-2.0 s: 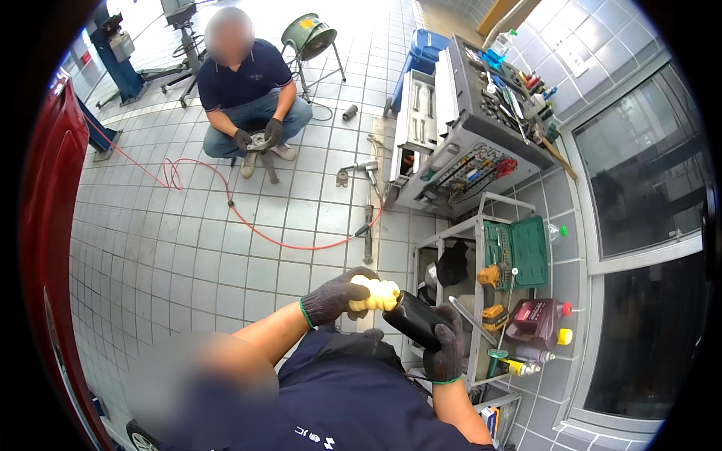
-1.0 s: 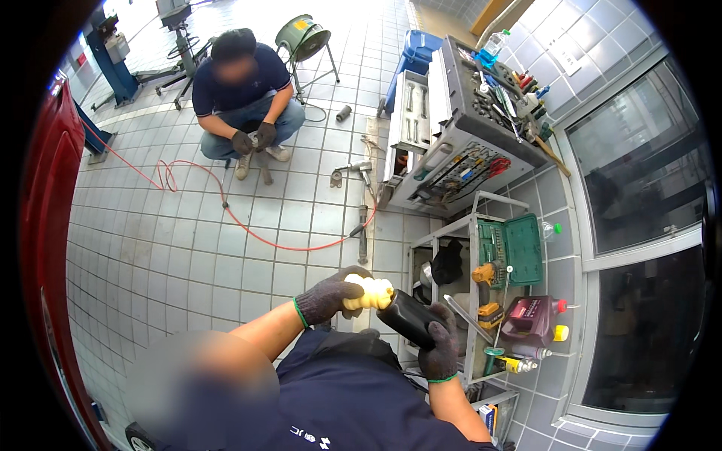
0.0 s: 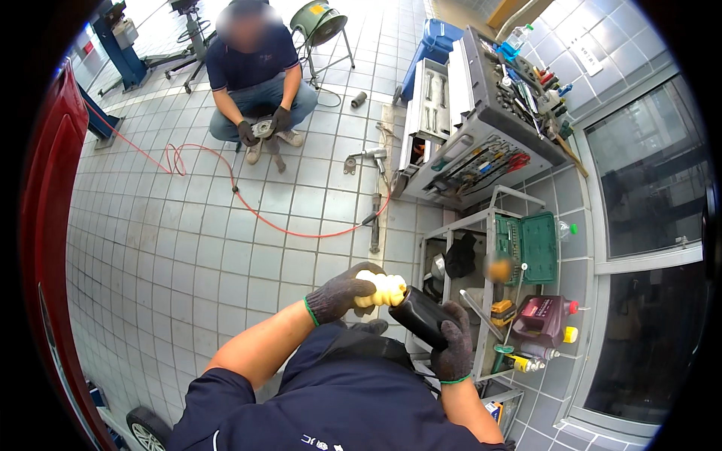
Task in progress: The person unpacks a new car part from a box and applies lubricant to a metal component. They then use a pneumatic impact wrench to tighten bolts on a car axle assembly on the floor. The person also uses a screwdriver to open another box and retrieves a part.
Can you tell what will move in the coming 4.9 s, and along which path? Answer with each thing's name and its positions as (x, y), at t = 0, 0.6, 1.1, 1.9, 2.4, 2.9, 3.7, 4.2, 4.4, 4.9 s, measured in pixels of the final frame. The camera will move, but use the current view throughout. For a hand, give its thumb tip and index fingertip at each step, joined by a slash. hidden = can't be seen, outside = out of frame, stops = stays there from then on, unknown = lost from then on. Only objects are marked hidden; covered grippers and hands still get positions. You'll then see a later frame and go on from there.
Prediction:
yellow foam bump stop: (380, 289) (281, 193) (297, 197) (297, 196) (294, 196) (281, 191) (258, 188) (261, 195) (290, 223) (375, 270)
black plastic dust boot: (422, 317) (432, 319) (430, 318) (429, 315) (424, 318) (420, 317) (420, 315) (420, 310) (415, 311) (416, 299)
left hand: (373, 288)/(386, 277) (275, 185)/(277, 187) (289, 188)/(291, 187) (290, 189)/(291, 190) (288, 188)/(289, 185) (272, 183)/(275, 180) (244, 181)/(255, 181) (246, 186)/(263, 180) (281, 214)/(291, 215) (372, 273)/(374, 254)
right hand: (447, 326)/(446, 304) (458, 324)/(461, 309) (454, 324)/(456, 309) (454, 323)/(454, 307) (451, 323)/(453, 307) (445, 323)/(446, 307) (444, 318)/(447, 303) (444, 319)/(446, 303) (440, 315)/(443, 300) (441, 304)/(441, 289)

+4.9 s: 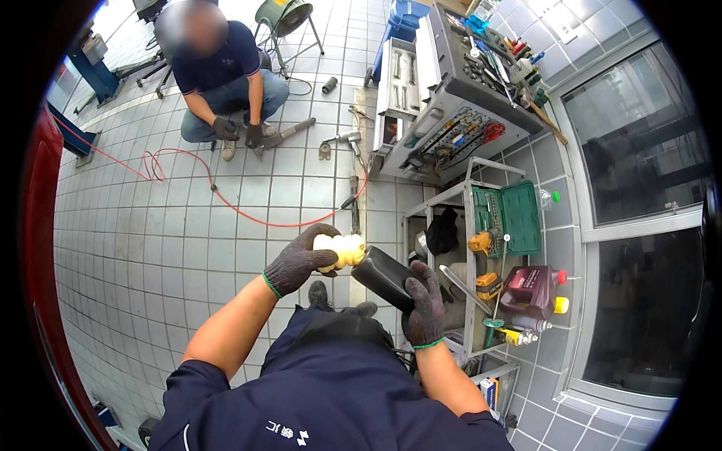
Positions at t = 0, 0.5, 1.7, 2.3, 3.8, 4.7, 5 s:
yellow foam bump stop: (340, 250) (338, 252) (296, 183) (224, 130) (217, 88) (211, 95) (209, 97)
black plastic dust boot: (387, 277) (385, 280) (358, 203) (263, 144) (257, 100) (256, 106) (249, 108)
left hand: (335, 253)/(339, 235) (345, 256)/(345, 236) (307, 162)/(309, 159) (224, 106)/(231, 113) (218, 69)/(218, 78) (212, 75)/(213, 83) (210, 78)/(211, 87)
right hand: (412, 280)/(413, 266) (403, 287)/(418, 258) (372, 182)/(380, 161) (259, 107)/(281, 102) (254, 60)/(268, 72) (250, 66)/(267, 76) (246, 67)/(264, 79)

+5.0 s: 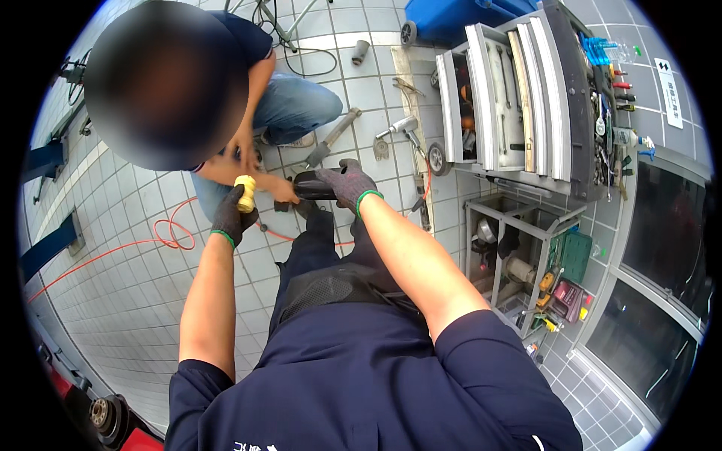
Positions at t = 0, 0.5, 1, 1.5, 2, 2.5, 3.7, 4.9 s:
yellow foam bump stop: (245, 193) (248, 189) (253, 174) (266, 149) (266, 149) (266, 149) hidden hidden
black plastic dust boot: (317, 186) (327, 192) (280, 141) (280, 141) (280, 141) (280, 141) hidden hidden
left hand: (242, 184)/(246, 188) (246, 180)/(250, 182) (250, 181)/(254, 181) (284, 246)/(271, 238) (344, 269)/(325, 258) (335, 307)/(320, 299) (326, 187)/(319, 176) (334, 191)/(335, 183)
right hand: (320, 173)/(346, 166) (321, 177)/(346, 172) (325, 181)/(331, 171) (465, 208)/(473, 199) (498, 267)/(501, 257) (467, 322)/(471, 311) (442, 240)/(446, 234) (427, 193)/(432, 193)

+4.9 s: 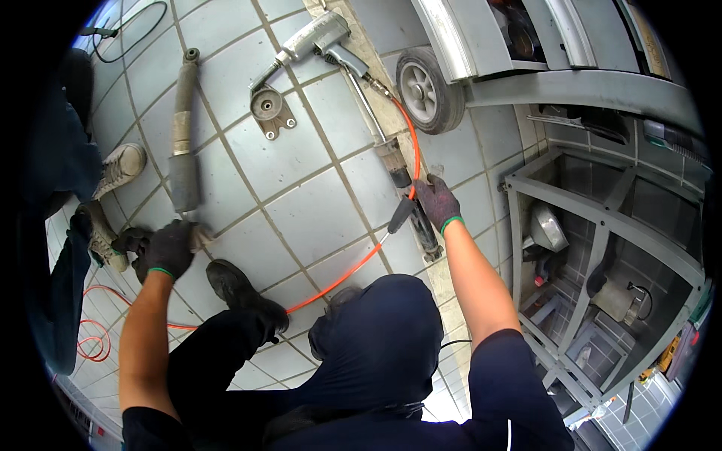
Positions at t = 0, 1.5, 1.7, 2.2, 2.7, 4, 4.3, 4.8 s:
dusty grey shock absorber with top mount: (183, 141) (153, 121) (150, 121) (152, 120) (151, 126) (161, 126) (189, 124) (228, 125)
black shock absorber with chrome rod: (400, 178) (356, 185) (388, 187) (476, 225) (498, 267) stops
silver pneumatic impact wrench: (317, 37) (317, 37) (317, 37) (317, 37) (317, 37) (299, 119) (396, 30) (491, 243)
metal shock mount plate: (270, 109) (270, 109) (270, 109) (270, 109) (283, 202) (476, 183) stops
left hand: (194, 244)/(191, 225) (111, 192)/(110, 155) (108, 202)/(107, 164) (111, 192)/(115, 160) (113, 183)/(113, 152) (110, 143)/(134, 141) (187, 175)/(179, 157) (304, 97)/(306, 94)
right hand: (416, 182)/(429, 175) (334, 174)/(347, 164) (379, 175)/(380, 171) (428, 179)/(435, 174) (298, 206)/(290, 198) (310, 171)/(321, 160) (353, 139)/(374, 112) (427, 263)/(440, 220)

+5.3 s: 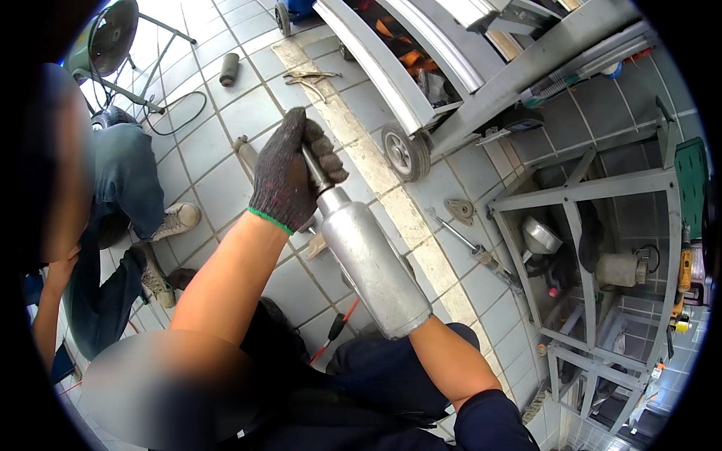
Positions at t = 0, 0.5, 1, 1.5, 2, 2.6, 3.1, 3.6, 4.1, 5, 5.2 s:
dusty grey shock absorber with top mount: (247, 157) (247, 157) (247, 157) (247, 157) (247, 157) (247, 157) (247, 157) (247, 157) (247, 157) (264, 144) (263, 161)
silver pneumatic impact wrench: (372, 263) (339, 269) (340, 278) (352, 267) (381, 255) (381, 249) (385, 245) (386, 243) (397, 241) (420, 222) (390, 224)
left hand: (301, 108)/(312, 132) (313, 144)/(320, 161) (327, 151)/(339, 170) (303, 145)/(316, 165) (302, 145)/(314, 165) (300, 143)/(314, 164) (309, 152)/(320, 169) (317, 164)/(321, 173) (319, 189)/(325, 192) (276, 160)/(274, 133) (290, 168)/(285, 142)
right hand: (367, 256)/(351, 248) (349, 284)/(340, 252) (350, 294)/(350, 260) (344, 276)/(341, 254) (347, 280)/(342, 260) (348, 279)/(343, 258) (350, 283)/(347, 257) (351, 279)/(344, 268) (374, 256)/(374, 257) (384, 246)/(392, 233) (367, 245)/(377, 235)

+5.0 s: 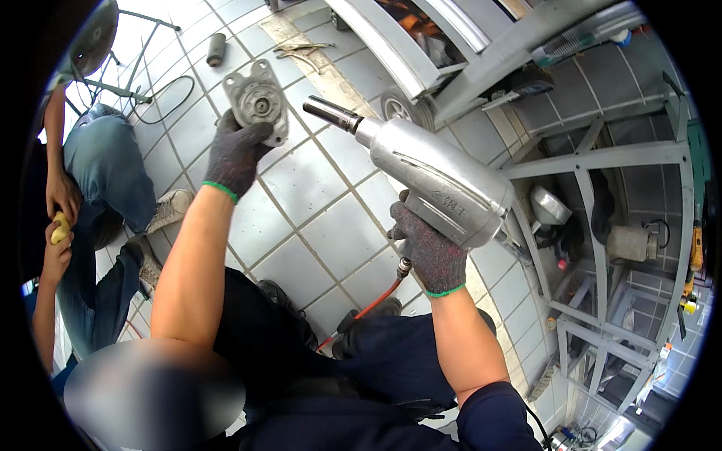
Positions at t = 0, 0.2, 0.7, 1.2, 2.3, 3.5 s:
dusty grey shock absorber with top mount: (255, 106) (262, 121) (261, 125) (262, 136) (276, 140) (289, 159)
silver pneumatic impact wrench: (438, 180) (411, 181) (400, 177) (402, 186) (408, 201) (386, 235)
left hand: (269, 127)/(267, 100) (286, 135)/(279, 109) (300, 146)/(289, 117) (315, 162)/(298, 133) (320, 181)/(312, 145) (359, 177)/(355, 166)
right hand: (394, 213)/(401, 199) (374, 213)/(385, 202) (367, 209)/(379, 202) (371, 221)/(374, 216) (372, 228)/(365, 223) (366, 249)/(366, 255)

